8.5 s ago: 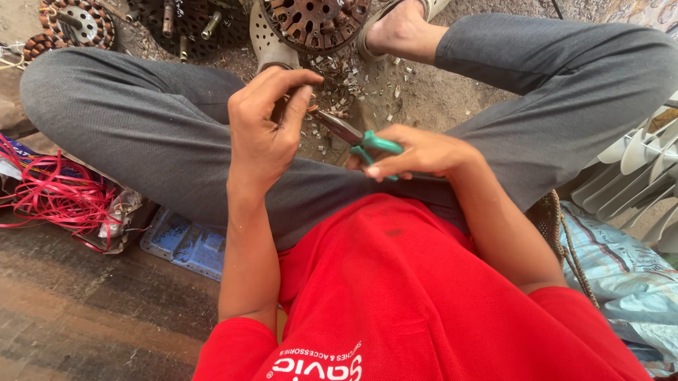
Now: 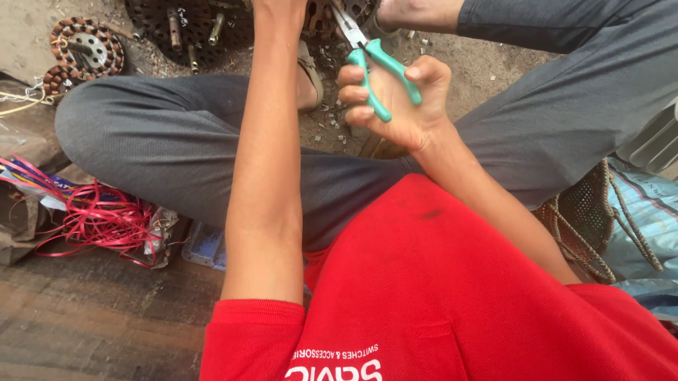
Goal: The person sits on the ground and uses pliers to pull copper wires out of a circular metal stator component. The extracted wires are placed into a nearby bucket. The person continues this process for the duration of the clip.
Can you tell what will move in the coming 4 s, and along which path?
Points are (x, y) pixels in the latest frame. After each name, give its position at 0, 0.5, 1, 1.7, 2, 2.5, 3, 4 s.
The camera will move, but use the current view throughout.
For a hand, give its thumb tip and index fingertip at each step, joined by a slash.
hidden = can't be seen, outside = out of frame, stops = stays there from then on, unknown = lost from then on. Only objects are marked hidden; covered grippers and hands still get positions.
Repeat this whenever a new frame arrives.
green-handled pliers: (362, 47) (375, 61) (438, 69) (391, 126) (391, 100) (383, 35) (381, 30) (359, 31)
round slotted metal stator: hidden hidden outside outside outside (261, 21) (258, 19) outside
copper wire clump: hidden (336, 33) (456, 4) outside hidden hidden hidden hidden
right hand: (411, 71)/(346, 36) (384, 91)/(383, 48) (430, 122)/(405, 86) (413, 162)/(367, 129) (408, 128)/(380, 97) (406, 57)/(386, 33) (412, 56)/(389, 19) (363, 37)/(354, 8)

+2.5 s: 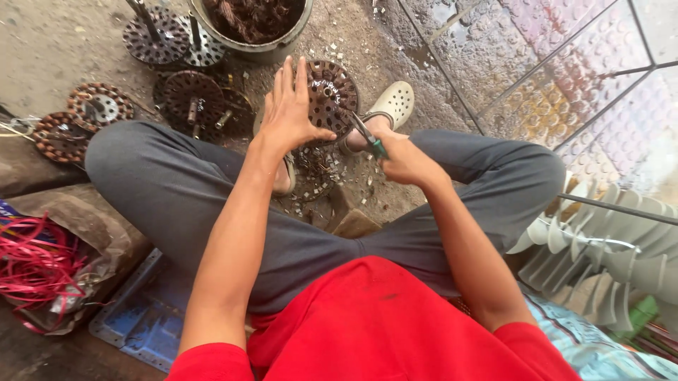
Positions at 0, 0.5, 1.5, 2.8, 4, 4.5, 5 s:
green-handled pliers: (371, 140) (372, 135) (363, 128) (375, 130) (369, 126) (370, 128) (354, 133)
left hand: (333, 142)/(298, 57) (335, 139)/(295, 56) (337, 139)/(305, 55) (338, 136)/(307, 50) (336, 137)/(305, 51) (332, 135)/(298, 49) (338, 86)/(295, 55)
right hand: (384, 156)/(372, 139) (391, 153)/(377, 131) (365, 132)/(364, 115) (376, 134)/(377, 130) (368, 143)/(368, 132) (380, 139)/(358, 147) (359, 153)/(361, 133)

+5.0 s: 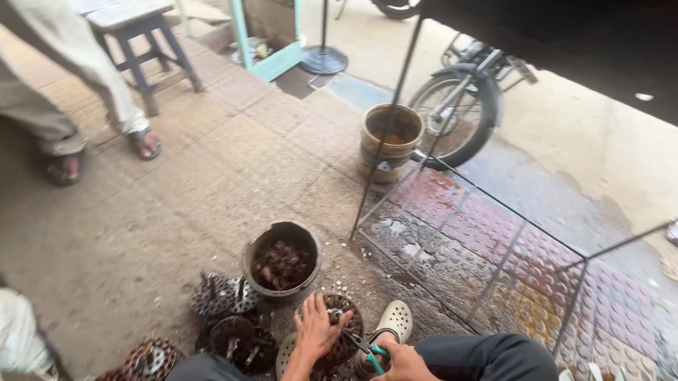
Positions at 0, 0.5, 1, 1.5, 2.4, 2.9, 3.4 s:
green-handled pliers: (371, 350) (364, 354) (373, 349) (375, 346) (362, 349) (376, 341) (404, 373)
round slotted metal stator: (333, 328) (334, 324) (334, 317) (343, 311) (345, 311) (343, 311) (352, 314)
left hand: (350, 312)/(317, 292) (351, 308)/(319, 291) (344, 305)/(337, 284) (345, 301)/(344, 279) (353, 295)/(347, 276) (353, 297)/(347, 277) (360, 318)/(344, 276)
right hand: (378, 370)/(377, 349) (360, 374)/(360, 369) (363, 349)/(366, 354) (373, 366)/(373, 372) outside/(360, 373) (395, 357)/(388, 343) outside

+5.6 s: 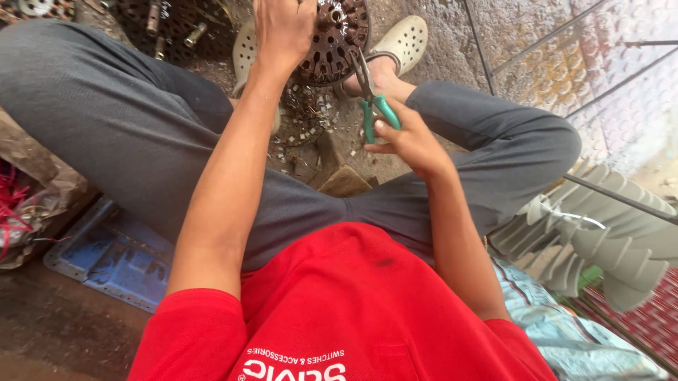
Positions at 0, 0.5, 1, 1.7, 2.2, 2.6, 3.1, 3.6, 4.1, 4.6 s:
green-handled pliers: (371, 97) (370, 90) (375, 83) (405, 118) (403, 133) (419, 129) (405, 95) (403, 61) (390, 45) (385, 48)
right hand: (377, 124)/(370, 102) (380, 107)/(371, 91) (384, 98)/(376, 93) (400, 147)/(400, 139) (415, 140)/(390, 148) (426, 153)/(397, 144) (410, 116)/(412, 113) (405, 74)/(410, 58) (401, 52)/(401, 41) (392, 54)/(395, 46)

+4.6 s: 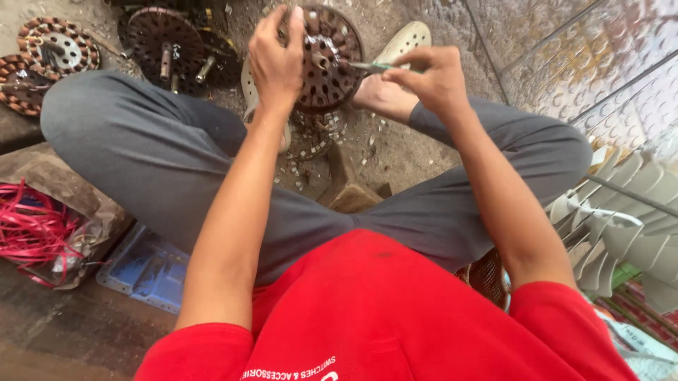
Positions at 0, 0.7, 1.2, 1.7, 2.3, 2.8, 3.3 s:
green-handled pliers: (376, 68) (374, 92) (378, 81) (376, 93) (376, 104) (387, 101) (368, 113)
left hand: (294, 13)/(283, 5) (312, 15)/outside (334, 27)/outside (330, 26)/outside (331, 27)/outside (333, 20)/outside (333, 19)/outside
right hand: (384, 73)/(387, 63) (377, 109)/(380, 115) (397, 86)/(399, 85) (373, 114)/(380, 122) (369, 127)/(372, 120) (393, 118)/(397, 104) (360, 143)/(353, 146)

